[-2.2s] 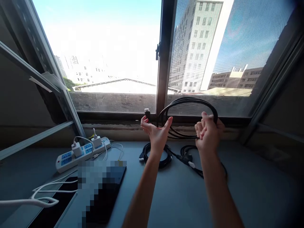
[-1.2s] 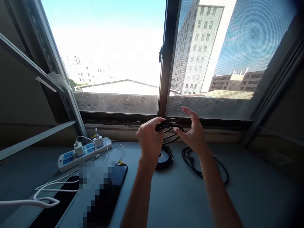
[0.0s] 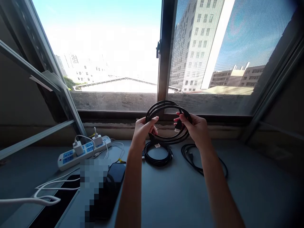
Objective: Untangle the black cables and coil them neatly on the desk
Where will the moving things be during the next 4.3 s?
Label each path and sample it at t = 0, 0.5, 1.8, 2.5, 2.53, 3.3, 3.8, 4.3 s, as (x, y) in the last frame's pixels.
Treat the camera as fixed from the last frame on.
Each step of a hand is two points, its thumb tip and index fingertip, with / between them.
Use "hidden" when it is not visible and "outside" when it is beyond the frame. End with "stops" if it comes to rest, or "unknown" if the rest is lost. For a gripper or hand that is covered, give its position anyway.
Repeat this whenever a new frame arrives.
black HDMI cable: (168, 122) (164, 124) (162, 124) (160, 146) (159, 147) (160, 151) (160, 148) (159, 151)
left hand: (159, 117)/(151, 128) (151, 114)/(145, 124) (151, 118)/(149, 128) (151, 146)/(150, 140) (151, 147)/(149, 141) (153, 148)/(150, 148) (152, 145)/(149, 144) (150, 148)/(148, 148)
right hand: (179, 115)/(176, 115) (174, 128)/(172, 113) (174, 127)/(172, 121) (168, 146)/(170, 144) (168, 146)/(169, 145) (167, 146)/(170, 149) (167, 141)/(168, 143) (167, 148)/(168, 147)

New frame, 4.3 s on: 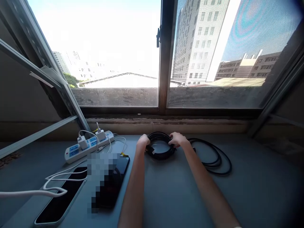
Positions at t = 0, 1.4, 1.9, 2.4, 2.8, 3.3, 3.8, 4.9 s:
black HDMI cable: (209, 156) (209, 156) (209, 156) (208, 154) (207, 131) (236, 110) (212, 115) (172, 119)
left hand: (152, 142)/(150, 142) (152, 138)/(149, 139) (155, 128)/(152, 129) (160, 126)/(157, 128) (185, 137)/(179, 132) (212, 165)/(204, 161) (191, 141)/(194, 140) (153, 114)/(155, 117)
right hand: (168, 142)/(170, 141) (176, 139)/(179, 141) (186, 145)/(190, 145) (185, 133)/(189, 134) (208, 114)/(214, 105) unknown

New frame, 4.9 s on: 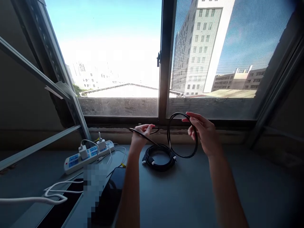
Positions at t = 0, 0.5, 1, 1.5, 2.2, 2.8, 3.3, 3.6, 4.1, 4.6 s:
black HDMI cable: (172, 134) (166, 127) (162, 118) (158, 127) (160, 128) (161, 135) (181, 134) (175, 132) (173, 132) (167, 127)
left hand: (154, 125)/(156, 128) (167, 145)/(165, 127) (141, 122)/(139, 129) (148, 123)/(145, 116) (140, 114)/(137, 112) (135, 111)/(135, 113) (179, 123)/(178, 119) (166, 119)/(167, 116) (176, 123)/(175, 118) (167, 122)/(166, 118)
right hand: (190, 118)/(186, 115) (191, 119)/(190, 110) (209, 117)/(213, 106) (186, 129)/(177, 120) (189, 122)/(187, 117) (189, 129)/(191, 127) (189, 123)/(194, 114) (188, 133)/(190, 130) (182, 134)/(184, 132) (185, 120)/(181, 121)

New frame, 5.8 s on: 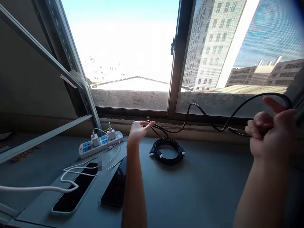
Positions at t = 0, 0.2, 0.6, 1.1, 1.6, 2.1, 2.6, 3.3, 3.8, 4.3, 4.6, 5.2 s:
black HDMI cable: (204, 116) (204, 117) (176, 118) (173, 113) (179, 111) (211, 111) (220, 105) (195, 114) (179, 116) (176, 122) (182, 125) (206, 115)
left hand: (156, 121)/(152, 125) (160, 124)/(156, 128) (161, 113)/(159, 113) (176, 111)/(176, 112) (173, 112)/(172, 112) (160, 127)/(158, 127) (154, 121)/(154, 127) (155, 123)/(156, 129) (153, 123)/(153, 125) (166, 126)/(170, 127) (175, 134)/(177, 136) (198, 140)/(199, 132)
right hand: (296, 103)/(259, 100) (285, 105)/(251, 101) (211, 113)/(194, 116) (189, 127)/(176, 134) (206, 118)/(192, 119) (278, 102)/(255, 100) (291, 102)/(257, 101) (237, 110)/(228, 111) (219, 113)/(216, 114) (190, 115)/(193, 119) (183, 120)/(190, 118) (200, 112)/(211, 106)

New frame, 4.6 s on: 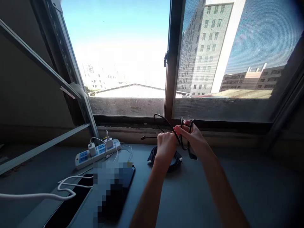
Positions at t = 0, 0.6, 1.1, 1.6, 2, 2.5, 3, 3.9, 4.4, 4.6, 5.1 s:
black HDMI cable: (177, 132) (198, 122) (216, 124) (201, 127) (187, 135) (183, 151) (186, 147) (189, 132) (187, 141) (189, 134) (192, 120)
left hand: (172, 140)/(173, 143) (193, 146)/(194, 138) (176, 131)/(169, 125) (179, 128)/(171, 118) (170, 119)/(171, 121) (168, 122)/(164, 135) (176, 127)/(173, 130) (169, 118)/(169, 132) (169, 120)/(167, 134) (175, 128)/(173, 137) (177, 122)/(182, 128)
right hand: (177, 127)/(184, 124) (192, 120)/(201, 114) (229, 114)/(238, 109) (216, 117)/(210, 111) (201, 126)/(191, 136) (201, 128)/(179, 127) (180, 137)/(173, 129) (197, 121)/(198, 121) (188, 130)/(205, 141) (197, 124)/(214, 137) (209, 124)/(220, 141)

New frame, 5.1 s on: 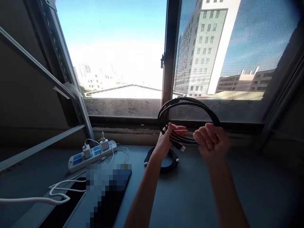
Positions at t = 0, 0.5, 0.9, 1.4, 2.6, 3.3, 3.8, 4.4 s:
black HDMI cable: (188, 122) (178, 134) (167, 134) (177, 122) (168, 129) (175, 136) (175, 135) (167, 144)
left hand: (173, 123)/(179, 129) (163, 131)/(169, 125) (158, 127)/(162, 125) (160, 123)/(156, 124) (153, 127)/(160, 129) (159, 128)/(162, 129) (162, 130)/(164, 130) (163, 134)/(164, 132)
right hand: (204, 125)/(215, 142) (182, 127)/(188, 115) (178, 126)/(177, 124) (192, 121)/(199, 138) (178, 131)/(180, 126) (194, 128)/(183, 137) (182, 127)/(180, 116) (174, 130)/(174, 124)

